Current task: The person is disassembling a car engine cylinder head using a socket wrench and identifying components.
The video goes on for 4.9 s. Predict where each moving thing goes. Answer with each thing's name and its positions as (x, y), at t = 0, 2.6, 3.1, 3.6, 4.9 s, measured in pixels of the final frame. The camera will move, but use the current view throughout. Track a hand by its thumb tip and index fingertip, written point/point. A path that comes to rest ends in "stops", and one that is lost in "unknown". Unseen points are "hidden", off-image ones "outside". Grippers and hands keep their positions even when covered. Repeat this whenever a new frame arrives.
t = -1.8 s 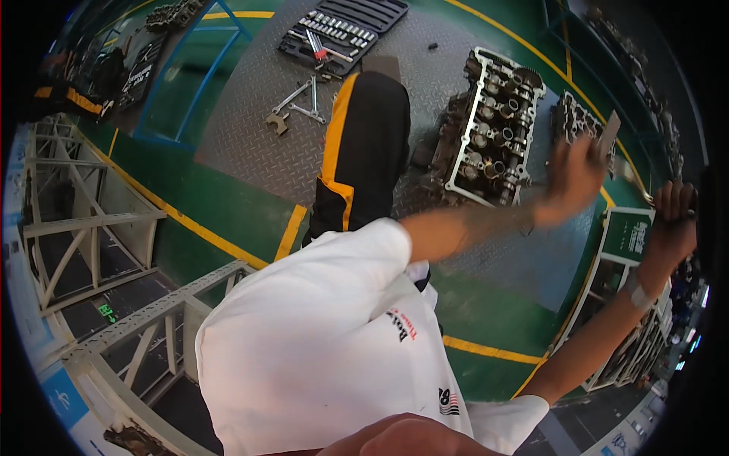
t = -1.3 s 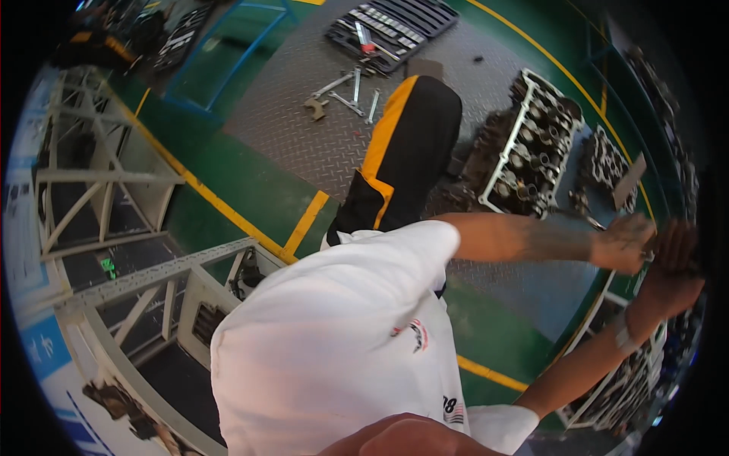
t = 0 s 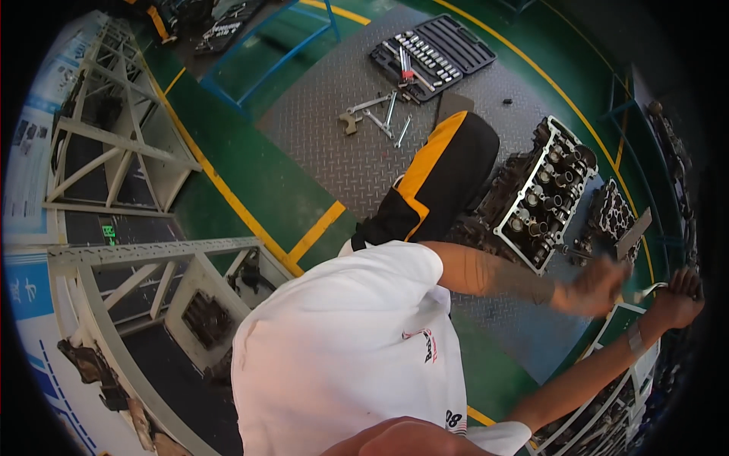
bent metal speed-handle socket wrench: (638, 296) (590, 178) (595, 185) (612, 183) hidden
left hand: (629, 272)/(628, 266) (619, 138)/(623, 134) (625, 147)/(628, 146) (637, 181)/(640, 182) (620, 156)/(622, 163)

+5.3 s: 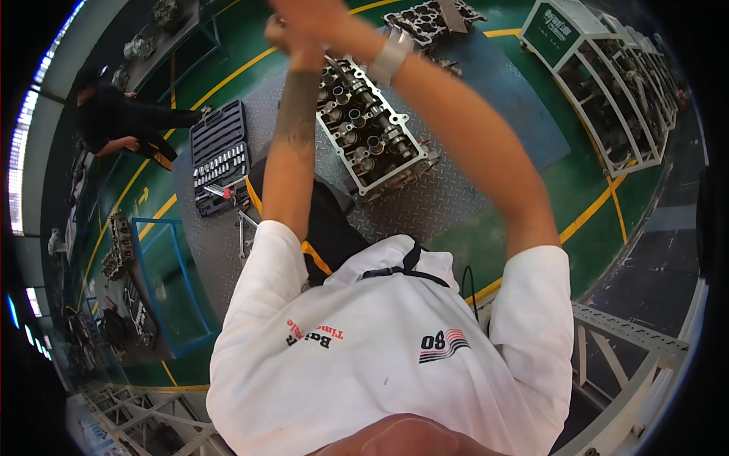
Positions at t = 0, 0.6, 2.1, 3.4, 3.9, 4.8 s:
left hand: (341, 20)/(338, 11) (371, 6)/(361, 29) outside (333, 16)/(328, 34) (453, 61)/(453, 62) (371, 36)/outside

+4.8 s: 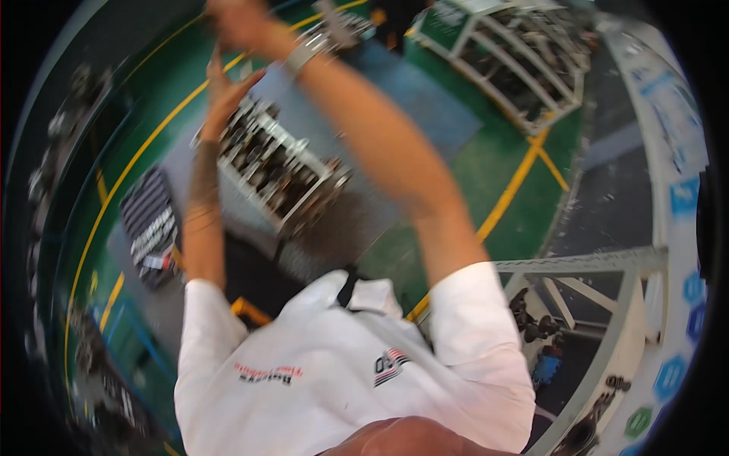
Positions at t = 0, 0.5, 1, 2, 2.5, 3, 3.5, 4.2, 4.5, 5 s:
bent metal speed-handle socket wrench: hidden hidden hidden hidden hidden (263, 96) (294, 81) (350, 60) (379, 52) (403, 246)
left hand: (256, 76)/(223, 48) (248, 62)/(244, 52) (262, 109)/(256, 104) (240, 57)/(241, 62) (252, 43)/(252, 48) (231, 63)/(226, 59) (256, 60)/(255, 50) (250, 75)/(250, 60) (248, 120)/(243, 113) (254, 120)/(249, 113)
right hand: (203, 31)/(202, 27) (171, 46)/(176, 59) (149, 32)/(149, 47) (190, 2)/outside (175, 5)/(180, 4) unknown

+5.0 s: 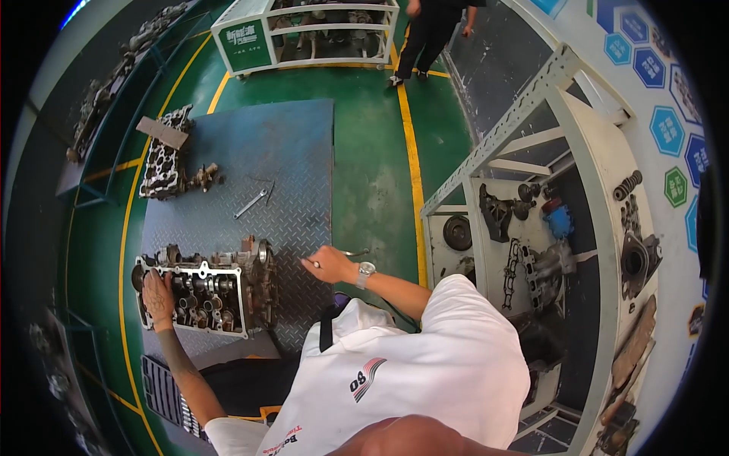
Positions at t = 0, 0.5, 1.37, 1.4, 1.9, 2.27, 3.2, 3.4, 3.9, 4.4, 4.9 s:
bent metal speed-handle socket wrench: (354, 253) (290, 253) stops
left hand: (163, 274)/(156, 272) (165, 273)/(159, 275) (169, 288)/(168, 293) (170, 286)/(167, 290) (168, 268)/(172, 275) (173, 261)/(171, 262) stops
right hand: (301, 262)/(318, 267) (306, 306)/(313, 298) (294, 341)/(300, 334) (282, 339)/(288, 333) (164, 270)/(165, 260) (160, 266)/(157, 258) (166, 259)/(160, 256) (165, 259)/(160, 256) (167, 259)/(161, 256) stops

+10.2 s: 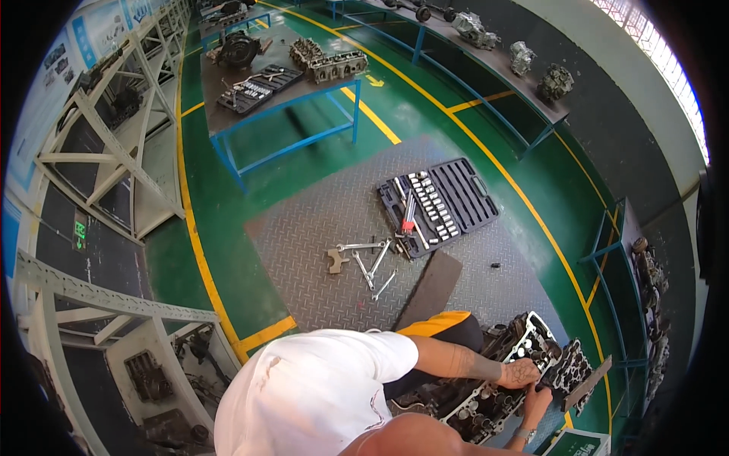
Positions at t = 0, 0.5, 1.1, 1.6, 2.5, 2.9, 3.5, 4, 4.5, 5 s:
metal camshaft bearing cap: hidden hidden (534, 379) (532, 378) (533, 378) (533, 378) (505, 448) outside hidden hidden
left hand: (529, 383)/(531, 379) (524, 387)/(532, 375) (526, 383)/(531, 374) (522, 381)/(529, 376) (518, 383)/(527, 372) (520, 382)/(526, 374) (516, 382)/(525, 375) (519, 363)/(526, 354) (524, 350)/(529, 342) (526, 352)/(528, 345)
right hand: (532, 381)/(536, 391) (530, 382)/(533, 392) (531, 382)/(533, 395) (528, 381)/(530, 393) (527, 380)/(531, 394) (527, 381)/(531, 394) (559, 394)/(561, 408) outside unknown

